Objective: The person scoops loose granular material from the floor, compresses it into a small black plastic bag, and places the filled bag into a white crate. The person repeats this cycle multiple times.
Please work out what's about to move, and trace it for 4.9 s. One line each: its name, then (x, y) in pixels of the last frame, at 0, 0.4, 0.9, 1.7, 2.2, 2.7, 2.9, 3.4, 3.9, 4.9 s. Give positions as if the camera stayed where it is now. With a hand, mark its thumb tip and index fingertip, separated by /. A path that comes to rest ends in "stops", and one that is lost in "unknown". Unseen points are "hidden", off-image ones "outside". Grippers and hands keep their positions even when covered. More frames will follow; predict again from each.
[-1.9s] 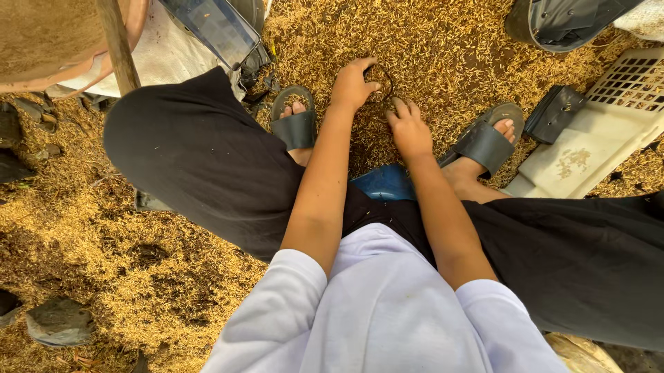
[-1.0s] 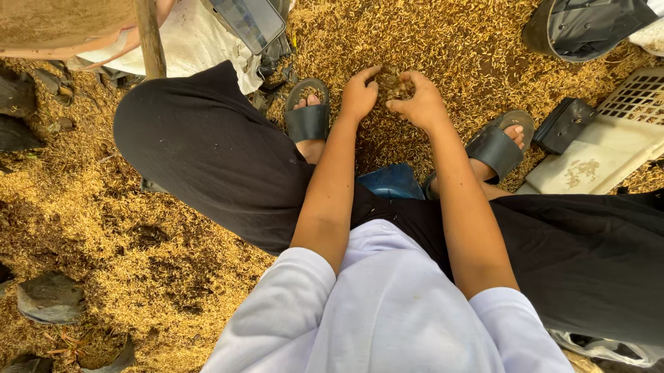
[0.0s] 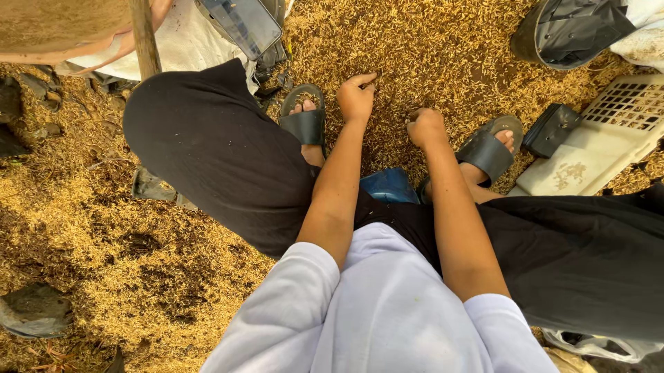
small black plastic bag filled with husks: (384, 93) (374, 91) (373, 89) (383, 97) (385, 106) (386, 102) (380, 103) (379, 110) (377, 102) (366, 110)
left hand: (375, 79)/(376, 65) (363, 86)/(358, 76) (369, 72)/(363, 58) (379, 73)/(386, 69) (395, 87)/(394, 80) (401, 86)/(401, 82) (365, 67)/(367, 86) (379, 97)/(370, 106) (362, 73)/(368, 95) (373, 98)/(355, 107)
right hand: (405, 120)/(408, 108) (400, 111)/(390, 104) (405, 130)/(419, 119) (366, 143)/(388, 96) (361, 142)/(387, 102) (374, 144)/(387, 103) (376, 127)/(388, 99) (367, 138)/(378, 105) (379, 110)/(369, 91) (400, 71)/(395, 64)

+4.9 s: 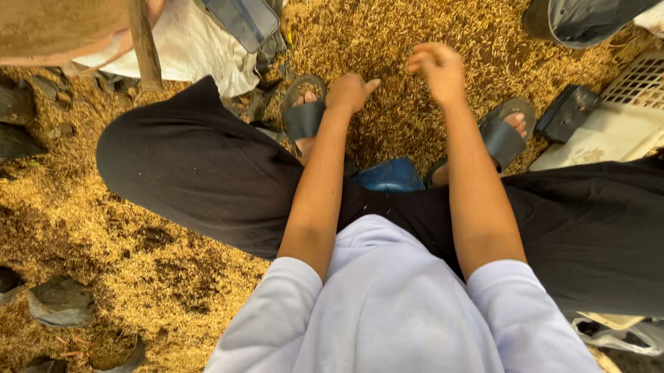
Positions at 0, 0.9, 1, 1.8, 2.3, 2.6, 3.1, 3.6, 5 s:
small black plastic bag filled with husks: (373, 98) (387, 88) (387, 90) (391, 90) (384, 89) (384, 93) (384, 94) (384, 98) (368, 113)
left hand: (381, 85)/(363, 96) (380, 82)/(373, 84) (383, 83)/(375, 81) (406, 71)/(407, 68) (378, 63)/(365, 81) (386, 85)/(372, 97) (379, 87)/(369, 97) (389, 114)/(394, 74) (364, 139)/(358, 109)
right hand: (407, 55)/(402, 49) (391, 99)/(395, 87) (387, 95)/(396, 82) (384, 135)/(401, 87) (390, 118)/(394, 87) (371, 135)/(378, 94) (353, 143)/(369, 104) (387, 137)/(421, 124) (358, 118)/(375, 113)

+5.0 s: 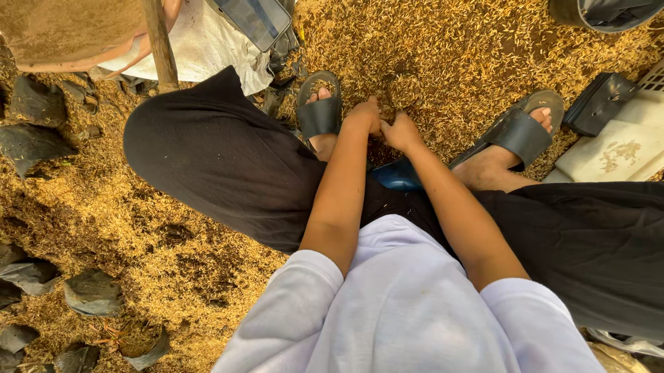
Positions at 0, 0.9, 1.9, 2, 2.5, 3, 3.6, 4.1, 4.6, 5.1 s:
small black plastic bag filled with husks: (385, 109) (402, 81) (400, 82) (399, 81) (403, 69) (399, 83) (394, 90) (399, 84) (392, 93) (397, 91)
left hand: (381, 136)/(375, 105) (404, 88)/(392, 74) (394, 89)/(394, 75) (392, 88)/(393, 74) (401, 69)/(401, 59) (400, 78)/(399, 57) (397, 71)/(396, 73) (390, 68)/(376, 80) (390, 80)/(384, 86) (395, 67)/(384, 67)
right hand: (374, 115)/(392, 109) (413, 89)/(413, 80) (404, 79)/(407, 69) (402, 79)/(402, 68) (416, 50)/(410, 43) unknown

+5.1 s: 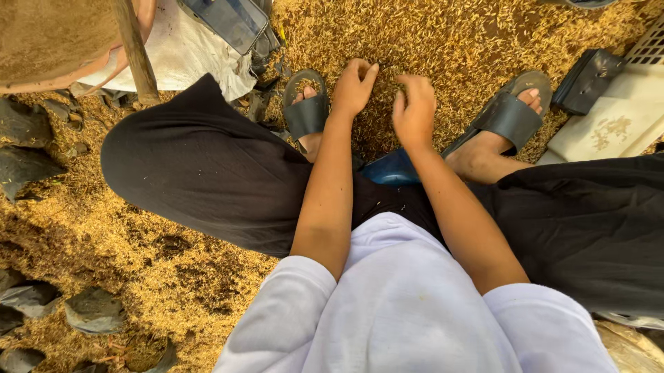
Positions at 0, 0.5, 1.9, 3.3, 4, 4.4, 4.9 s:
small black plastic bag filled with husks: (384, 85) (383, 83) (396, 85) (389, 85) (396, 78) (393, 76) outside
left hand: (380, 61)/(370, 62) (382, 86)/(377, 101) (390, 62)/(386, 52) (382, 72)/(375, 85) (391, 53)/(382, 44) (396, 64)/(391, 49) (326, 14)/(340, 7)
right hand: (392, 99)/(392, 84) (384, 95)/(384, 94) (412, 84)/(409, 73) (393, 112)/(386, 77) (406, 66)/(416, 62) (395, 67)/(405, 58) outside

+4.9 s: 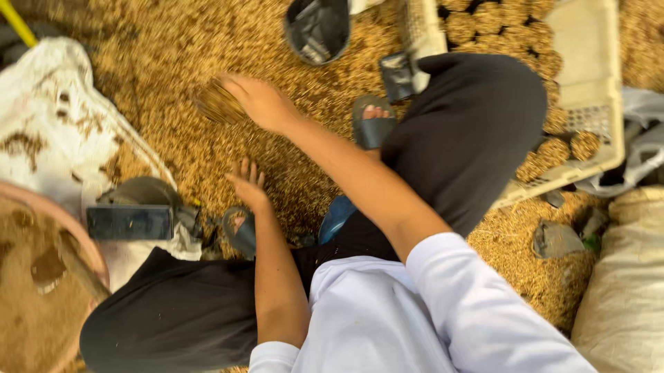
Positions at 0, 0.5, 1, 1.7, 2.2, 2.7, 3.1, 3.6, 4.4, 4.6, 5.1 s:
small black plastic bag filled with husks: (220, 100) (363, 143) (478, 177) (464, 171) (464, 171) (464, 178) (473, 184) (475, 189) hidden hidden hidden
left hand: (220, 169)/(232, 155) (242, 158)/(254, 150) (253, 160)/(267, 157) (257, 162)/(270, 162) (260, 165)/(273, 166) (260, 167)/(273, 168) (270, 162)/(278, 162) (266, 179)/(265, 177) (267, 177)/(270, 173) (270, 168)/(271, 164) (263, 145)/(263, 139)

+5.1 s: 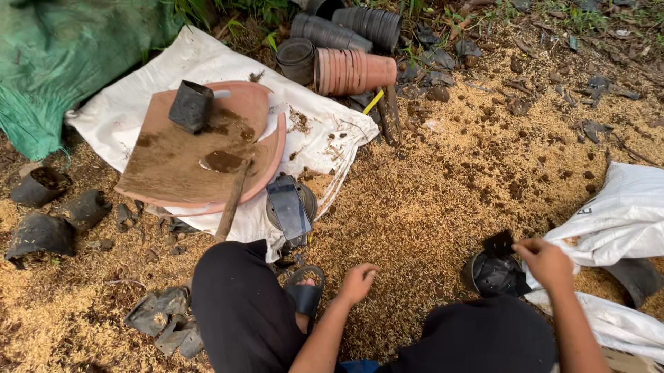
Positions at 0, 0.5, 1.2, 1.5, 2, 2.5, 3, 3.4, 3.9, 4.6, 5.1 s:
empty black plastic bag: (498, 243) (406, 222) (394, 226) (385, 233) (399, 248) (407, 255) (402, 256) (409, 257) (403, 258) (400, 267) (391, 273)
left hand: (375, 271)/(377, 267) (402, 239)/(401, 227) (380, 241)/(377, 236) (376, 243)/(377, 234) (385, 246)/(392, 229) (397, 241)/(397, 232) (393, 244)/(402, 229) (395, 255)/(397, 231) (390, 249)/(401, 234) (389, 270)/(387, 261) (382, 268)/(384, 267)
right hand: (512, 248)/(520, 246) (405, 236)/(411, 226) (393, 242)/(397, 240) (395, 242)/(396, 236) (411, 249)/(419, 243) (420, 250)/(425, 250) (410, 258)/(427, 248) (419, 256)/(428, 244) (414, 262)/(412, 250) (413, 271)/(416, 261) (406, 268)/(407, 263)

